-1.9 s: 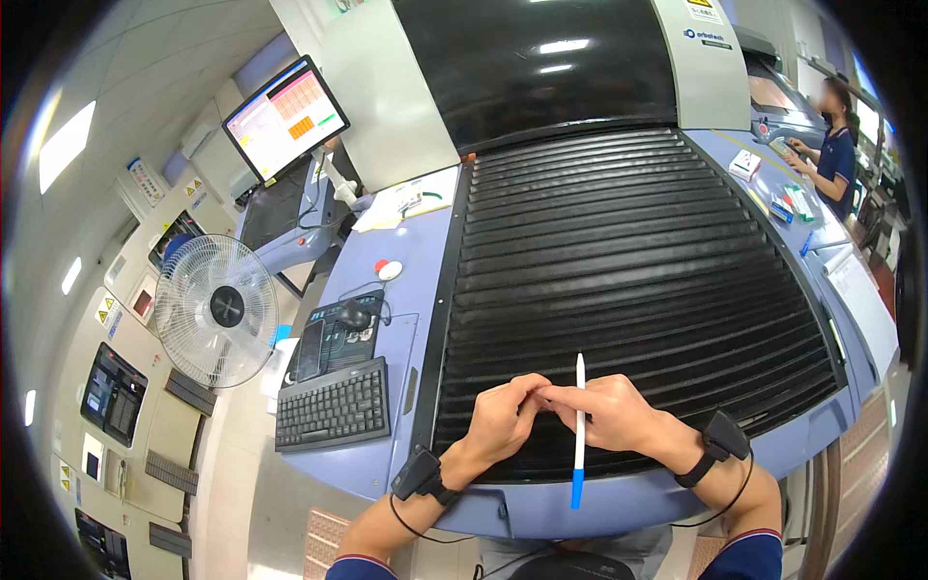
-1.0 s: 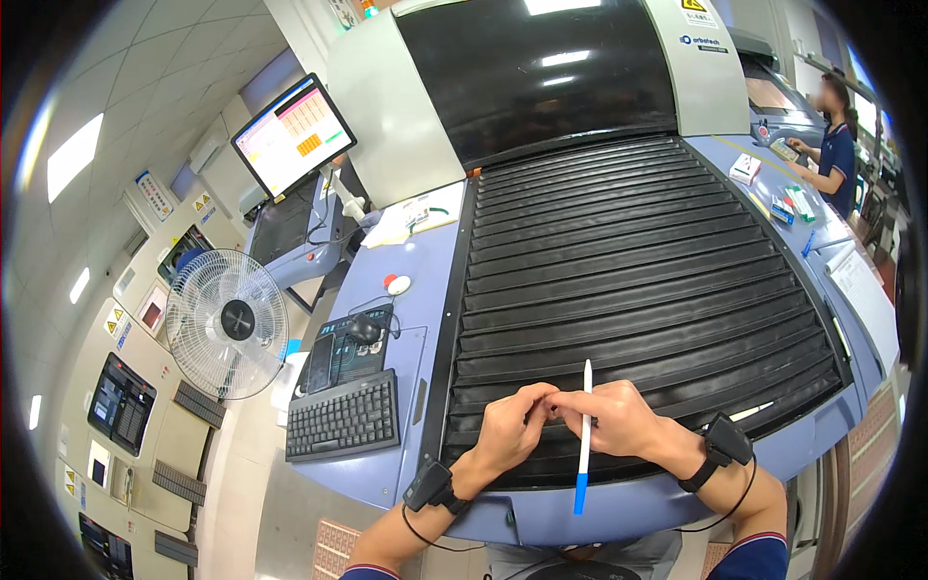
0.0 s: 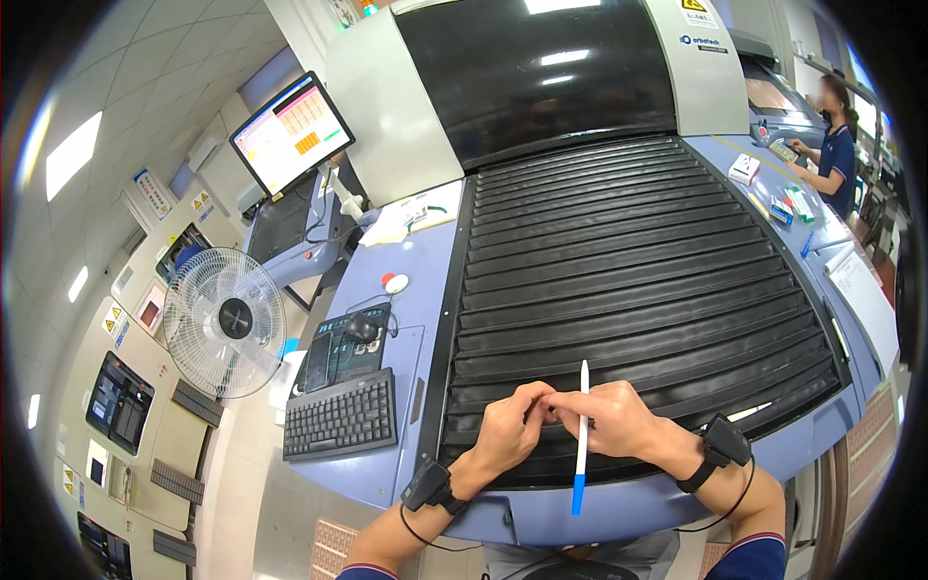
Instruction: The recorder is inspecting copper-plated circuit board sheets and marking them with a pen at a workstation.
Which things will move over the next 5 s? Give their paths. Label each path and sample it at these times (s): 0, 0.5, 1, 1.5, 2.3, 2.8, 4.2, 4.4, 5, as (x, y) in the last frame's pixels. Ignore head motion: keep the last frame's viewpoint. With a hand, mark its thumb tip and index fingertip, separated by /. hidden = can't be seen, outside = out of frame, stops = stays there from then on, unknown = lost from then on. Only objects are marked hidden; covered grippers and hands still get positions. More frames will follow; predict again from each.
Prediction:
white pen with blue cap: (583, 436) (579, 436) (583, 436) (582, 435) (580, 435) (582, 435) (584, 437) (605, 395) (642, 334)
copper circuit board sheet: hidden hidden hidden hidden hidden hidden (564, 180) (564, 180) (580, 289)
left hand: (547, 401)/(548, 387) (545, 399)/(548, 388) (543, 399)/(548, 385) (548, 398)/(550, 387) (546, 404)/(549, 389) (549, 403)/(552, 385) (546, 398)/(553, 386) (507, 363)/(498, 360) (517, 350)/(494, 342)
right hand: (561, 418)/(554, 401) (564, 414)/(549, 400) (565, 414)/(552, 400) (564, 412)/(552, 399) (564, 413)/(551, 401) (562, 413)/(552, 400) (564, 416)/(552, 401) (591, 367)/(579, 347) (623, 341)/(628, 299)

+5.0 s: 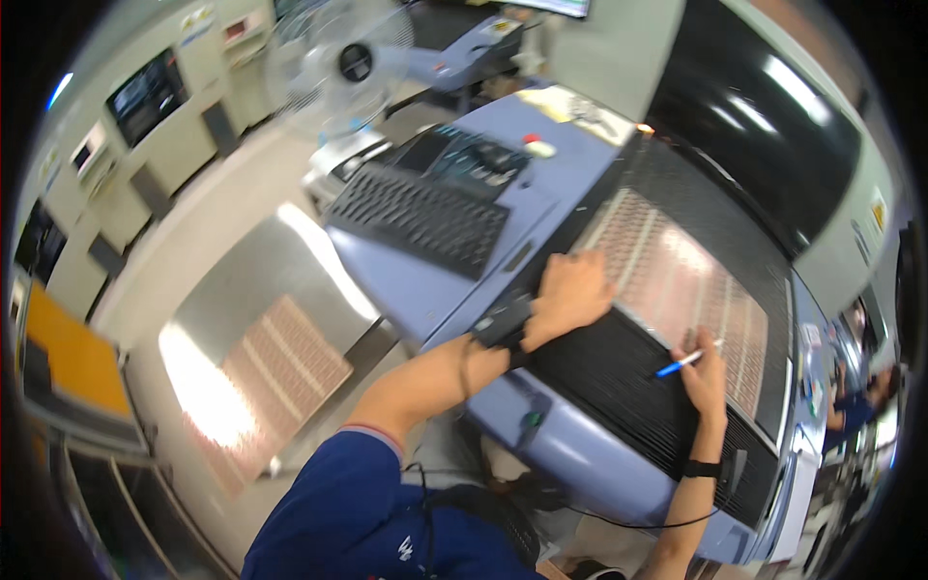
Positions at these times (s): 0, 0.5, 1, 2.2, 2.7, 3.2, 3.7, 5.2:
white pen with blue cap: (689, 360) (714, 389) (723, 488) (709, 473) (707, 474) (724, 483) (733, 498) (737, 497)
copper circuit board sheet: (682, 290) (673, 246) (558, 333) (552, 353) (557, 358) (561, 359) (203, 306) (266, 397)
left hand: (610, 289)/(594, 267) (655, 358)/(619, 276) (433, 375)/(430, 349) (397, 327)/(400, 296) (405, 328)/(408, 298) (401, 342)/(397, 298) (199, 402)/(206, 396) (303, 422)/(294, 412)
right hand: (675, 352)/(698, 328) (707, 355)/(728, 337) (708, 461)/(703, 449) (675, 466)/(670, 465) (674, 466)/(669, 467) (691, 463)/(690, 465) (713, 481)/(710, 484) (719, 477)/(713, 476)

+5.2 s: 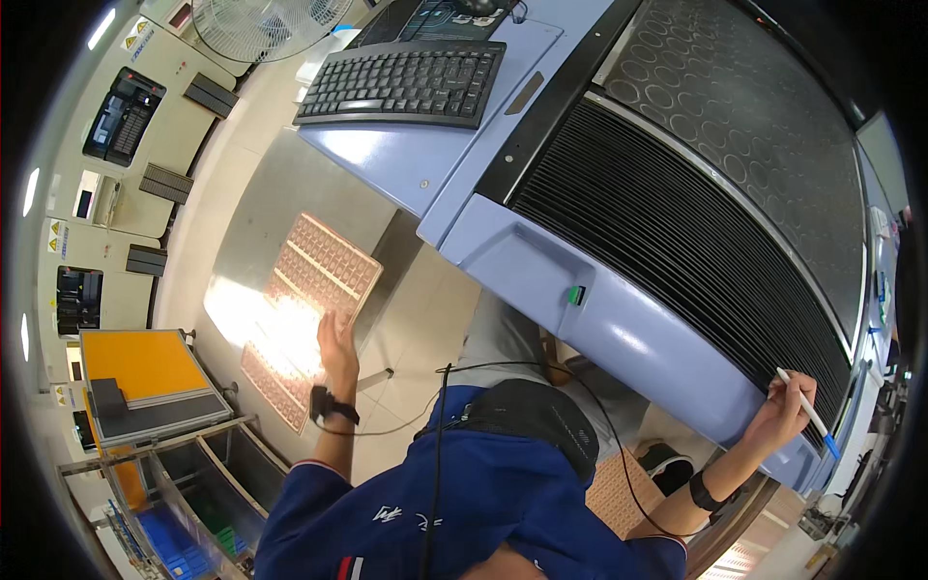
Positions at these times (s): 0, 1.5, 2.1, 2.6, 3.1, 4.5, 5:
white pen with blue cap: (809, 412) outside (783, 535) (729, 454) (813, 314) (715, 231) (716, 229)
copper circuit board sheet: hidden hidden (895, 365) hidden (842, 226) (768, 144) (762, 141)
left hand: (345, 329)/(335, 322) (401, 190)/(421, 168) (410, 204)/(427, 174) (420, 220)/(435, 180) (415, 207)/(430, 178) (408, 204)/(425, 182) (393, 94)/(386, 80)
right hand: (794, 380)/(788, 378) outside (828, 471)/(830, 446) (791, 374)/(775, 360) (815, 261)/(808, 252) (711, 217)/(731, 200) (711, 219)/(732, 195)

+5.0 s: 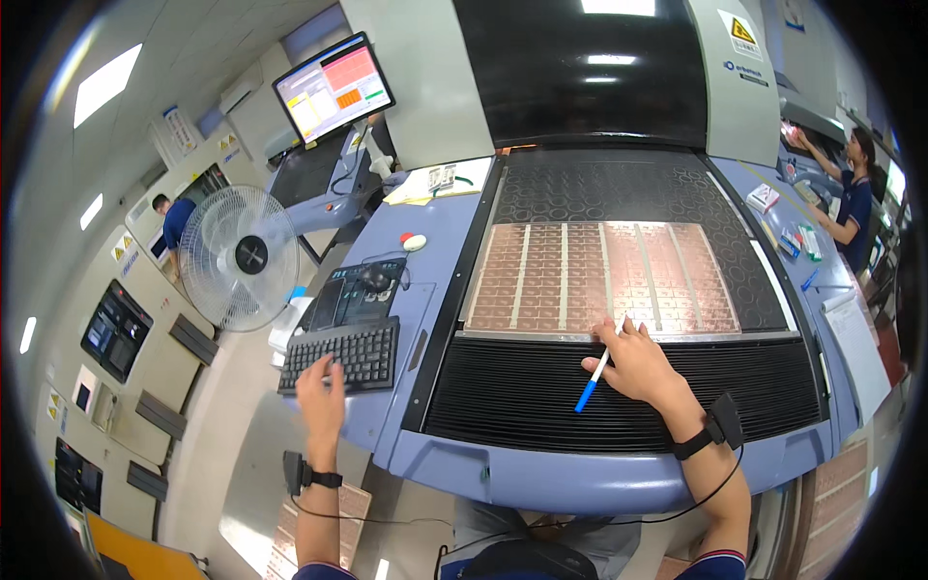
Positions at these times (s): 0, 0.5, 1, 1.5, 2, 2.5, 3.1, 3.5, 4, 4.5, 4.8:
white pen with blue cap: (599, 368) (566, 389) (531, 383) (580, 331) (786, 568) hidden hidden outside outside outside outside
copper circuit board sheet: (599, 278) (579, 226) stops
copper circuit board sheet: (825, 541) (825, 541) (825, 541) (825, 541) hidden hidden (859, 456) (814, 440) outside outside outside
left hand: (341, 368)/(335, 357) (536, 348)/(533, 333) (503, 343)/(504, 341) (503, 341)/(496, 336) (511, 348)/(503, 342) (521, 354)/(513, 350) (518, 356)/(514, 356) (563, 394)/(601, 363) (693, 579)/(687, 576) outside (614, 579)/(633, 572)
right hand: (588, 365)/(602, 333) (554, 378)/(548, 351) (528, 376)/(526, 367) (581, 333)/(583, 317) (790, 557)/(809, 557) unknown

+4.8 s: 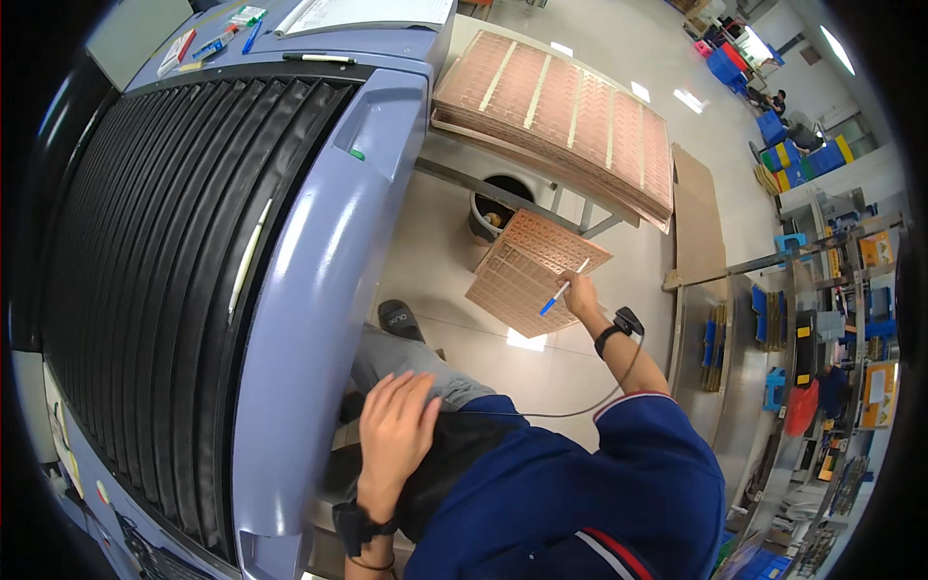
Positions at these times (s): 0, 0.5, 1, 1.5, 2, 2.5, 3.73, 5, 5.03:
white pen with blue cap: (564, 287) (563, 263) (559, 271) (557, 248) (560, 245) (557, 247) (737, 152) (773, 252) (792, 233)
copper circuit board sheet: (529, 278) (529, 258) (528, 270) (525, 249) (531, 244) (535, 239) (609, 320) stops
copper circuit board sheet: (558, 113) (558, 113) (558, 113) (558, 113) (558, 113) (558, 113) (706, 50) (621, 160) (642, 170)
left hand: (436, 400)/(430, 379) (393, 422)/(392, 408) (383, 440)/(382, 430) (396, 439)/(394, 428) (393, 439)/(392, 428) (394, 433)/(395, 423) (368, 465)/(370, 455) (418, 371)/(411, 359) (430, 375)/(420, 360)
right hand: (563, 283)/(558, 281) (568, 267)/(566, 256) (560, 272)/(560, 272) (560, 244)/(560, 247) (563, 242)/(561, 240) (559, 250)/(557, 243) (743, 133)/(743, 123) (808, 191)/(842, 134) (793, 163)/(831, 111)

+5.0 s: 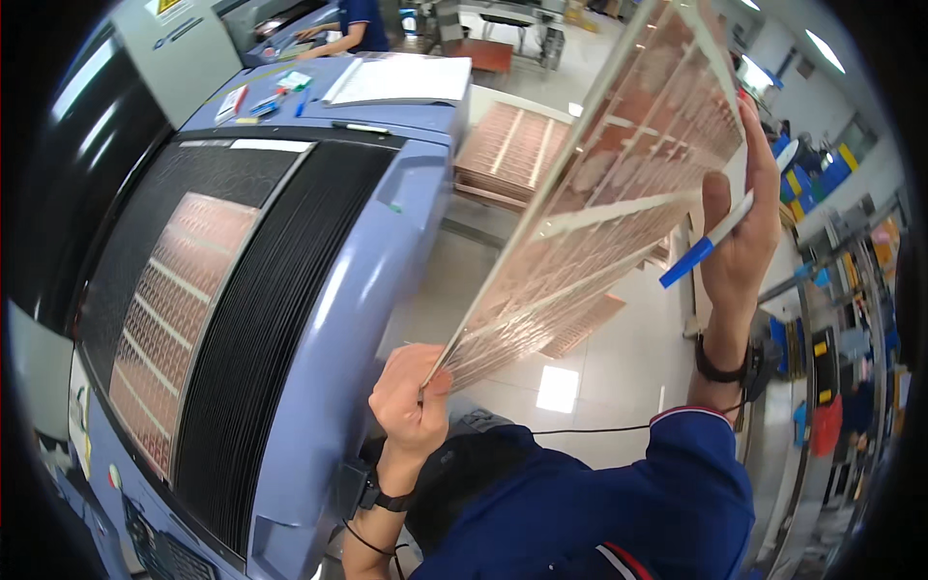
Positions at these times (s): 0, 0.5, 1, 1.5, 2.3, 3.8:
white pen with blue cap: (725, 223) (640, 287) (582, 319) (588, 322) (583, 225) (663, 160)
copper circuit board sheet: (602, 203) (564, 303) (547, 320) (548, 317) (549, 301) hidden
copper circuit board sheet: (515, 148) (515, 148) (515, 148) (515, 148) (545, 155) (456, 255)
left hand: (450, 365)/(443, 360) (473, 369)/(450, 336) (427, 424)/(411, 399) (455, 410)/(447, 390) (452, 430)/(445, 412) (347, 394)/(373, 401)
right hand: (711, 167)/(742, 112) (633, 277)/(628, 273) (583, 316)/(579, 314) (591, 319)/(589, 313) (569, 218)/(577, 200) (639, 110)/(656, 74)

